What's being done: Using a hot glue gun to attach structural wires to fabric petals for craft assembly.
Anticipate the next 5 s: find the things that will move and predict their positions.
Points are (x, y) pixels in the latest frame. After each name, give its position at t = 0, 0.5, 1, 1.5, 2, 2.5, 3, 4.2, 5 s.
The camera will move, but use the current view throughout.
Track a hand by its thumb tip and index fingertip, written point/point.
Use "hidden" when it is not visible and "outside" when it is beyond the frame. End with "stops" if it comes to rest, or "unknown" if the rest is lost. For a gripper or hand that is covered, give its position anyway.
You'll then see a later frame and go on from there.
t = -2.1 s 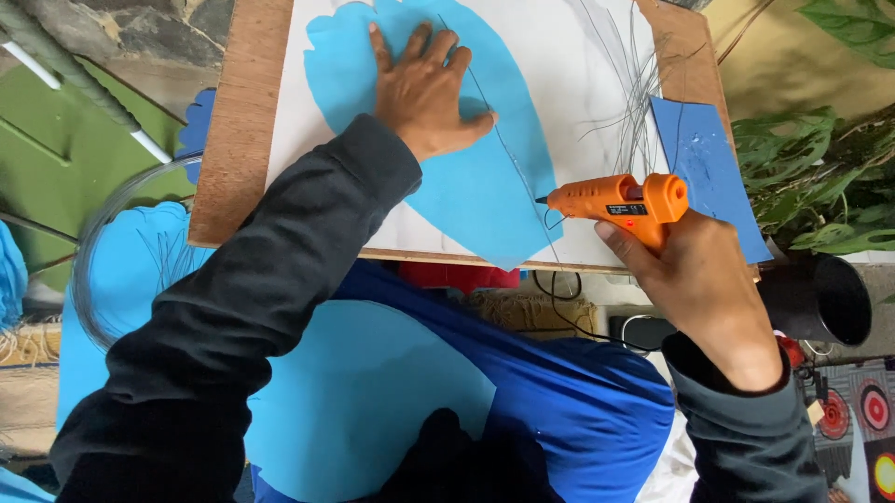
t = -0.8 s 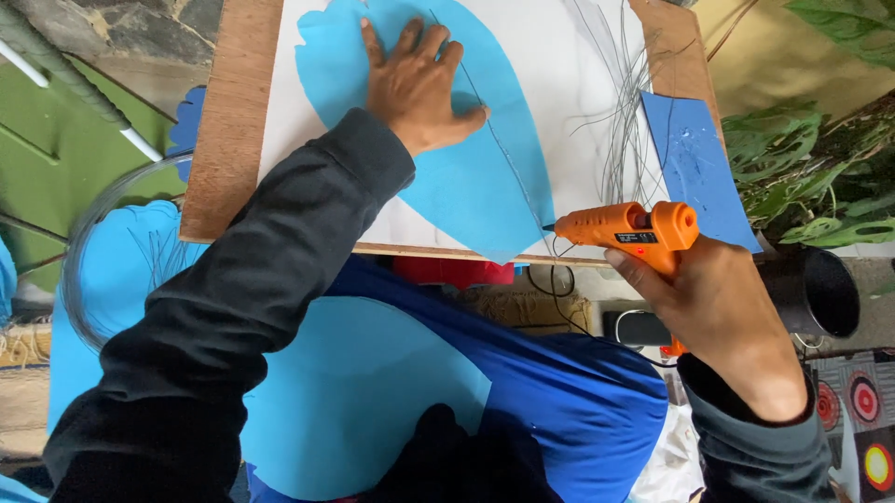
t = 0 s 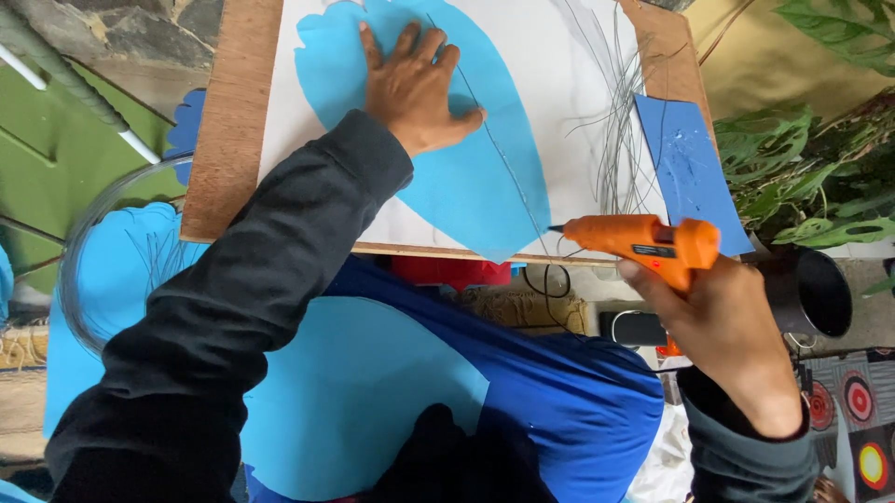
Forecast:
orange hot glue gun: (654, 245) (682, 261) (642, 265) (633, 259) (650, 261) (643, 231) (804, 194) (739, 194) (739, 194)
right hand: (635, 276)/(657, 265) (662, 277)/(643, 258) (621, 287)/(636, 285) (613, 279)/(638, 296) (624, 281)/(623, 290) (621, 254)/(608, 223) (773, 209)/(764, 216) (546, 135)/(548, 115) (515, 123)/(546, 92)

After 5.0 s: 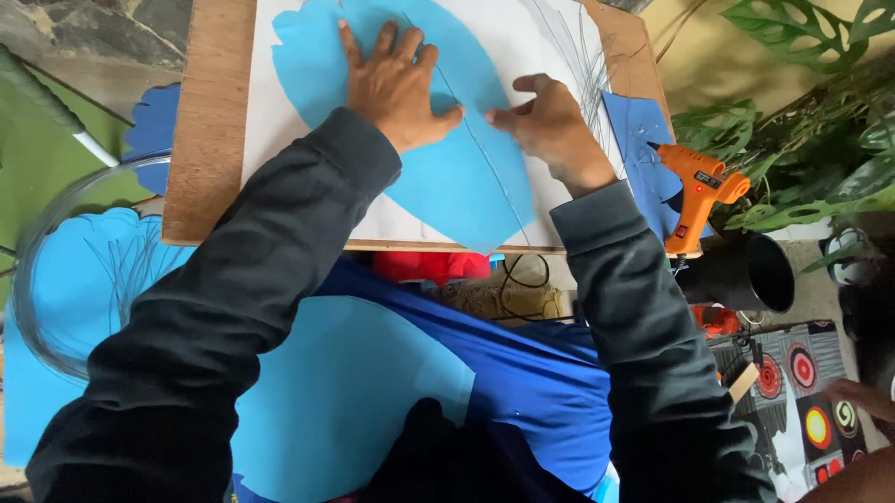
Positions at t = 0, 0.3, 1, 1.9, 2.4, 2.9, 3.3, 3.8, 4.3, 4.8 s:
light blue fabric petal: (415, 129) (415, 123) (418, 123) (417, 123) (412, 128) (409, 128) (391, 118) (380, 129) (372, 125) (368, 124)
thin metal wire: (470, 134) (470, 134) (470, 134) (470, 134) (470, 134) (470, 134) (486, 159) (507, 191) (528, 223) (525, 221)
left hand: (451, 106)/(425, 51) (450, 102)/(425, 50) (451, 102)/(425, 49) (450, 100)/(423, 50) (447, 98)/(422, 47) (446, 95)/(423, 50) (407, 26)/(407, 17) (439, 169)/(455, 155) (438, 176)/(464, 166) (431, 180)/(471, 177)
right hand: (492, 119)/(519, 89) (492, 150)/(491, 129) (525, 101)/(513, 92) (510, 104)/(504, 110) (477, 118)/(475, 132) (479, 133)/(476, 120) (470, 162)/(471, 131) (551, 195)/(536, 168) (545, 234)/(544, 228) (548, 235)/(538, 226)

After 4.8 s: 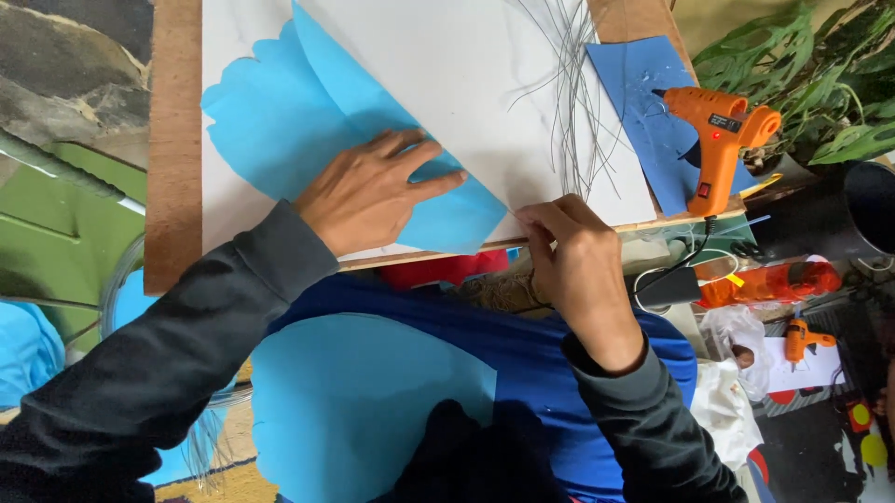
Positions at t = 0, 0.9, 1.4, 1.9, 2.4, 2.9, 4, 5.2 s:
light blue fabric petal: (343, 140) (327, 145) (332, 149) (327, 149) (322, 148) (325, 142) (324, 150) (331, 153)
left hand: (404, 187)/(447, 175) (436, 222)/(468, 183) (439, 230)/(471, 187) (437, 239)/(470, 194) (438, 247)/(476, 203) (438, 242)/(486, 204) (435, 238)/(471, 193) (425, 224)/(441, 166)
right hand: (534, 227)/(519, 218) (496, 232)/(474, 195) (531, 241)/(535, 205) (569, 291)/(578, 286) (533, 263)/(542, 253) (534, 245)/(540, 233) (536, 244)/(542, 235) (531, 252)/(540, 241)

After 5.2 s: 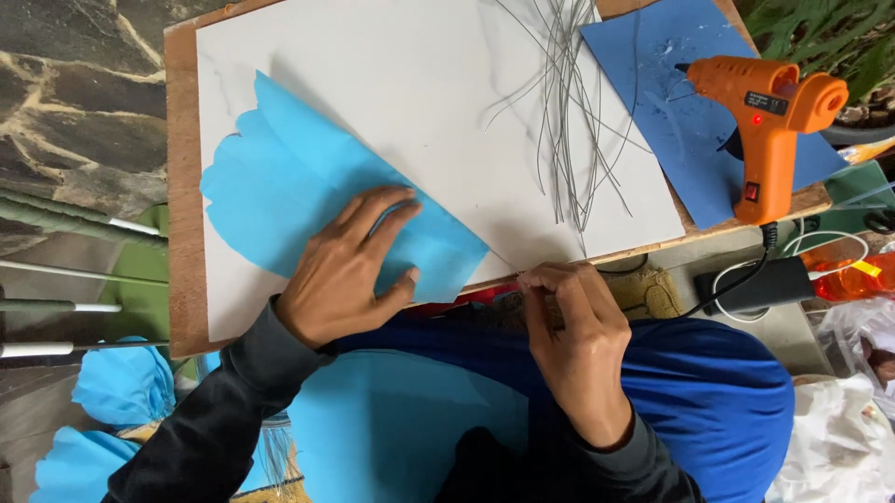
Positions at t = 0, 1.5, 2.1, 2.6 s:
left hand: (409, 270)/(416, 208) (410, 254)/(395, 187) (406, 258)/(410, 199) (405, 255)/(407, 195)
right hand: (531, 290)/(532, 282) (522, 289)/(529, 285) (528, 291)/(526, 285) (632, 333)/(645, 341)

